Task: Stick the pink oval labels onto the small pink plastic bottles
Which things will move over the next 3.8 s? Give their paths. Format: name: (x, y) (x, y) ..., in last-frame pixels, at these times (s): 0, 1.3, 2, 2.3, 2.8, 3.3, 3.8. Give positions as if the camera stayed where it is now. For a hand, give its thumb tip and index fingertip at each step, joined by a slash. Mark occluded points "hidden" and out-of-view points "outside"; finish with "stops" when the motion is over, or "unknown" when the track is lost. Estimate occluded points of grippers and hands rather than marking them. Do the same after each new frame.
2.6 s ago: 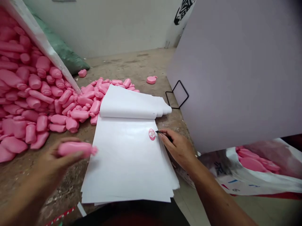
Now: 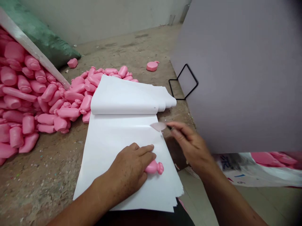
small pink plastic bottle: (150, 167) (103, 204) (109, 197) (107, 199) (109, 200) (107, 203) (107, 204)
pink oval label: (159, 126) outside (104, 217) (106, 215) (108, 215) (108, 215) (106, 219)
small black craft knife: (170, 128) (125, 217) (126, 207) (126, 205) (128, 203) (128, 203) (126, 207)
left hand: (140, 169)/(154, 162) (91, 180)/(111, 179) (97, 179)/(116, 173) (95, 182)/(115, 173) (100, 180)/(117, 178) (99, 182)/(118, 178) (97, 185)/(118, 178)
right hand: (174, 130)/(165, 125) (99, 220)/(112, 225) (103, 207)/(113, 214) (104, 206)/(114, 211) (106, 206)/(115, 212) (105, 207)/(114, 210) (102, 211)/(114, 213)

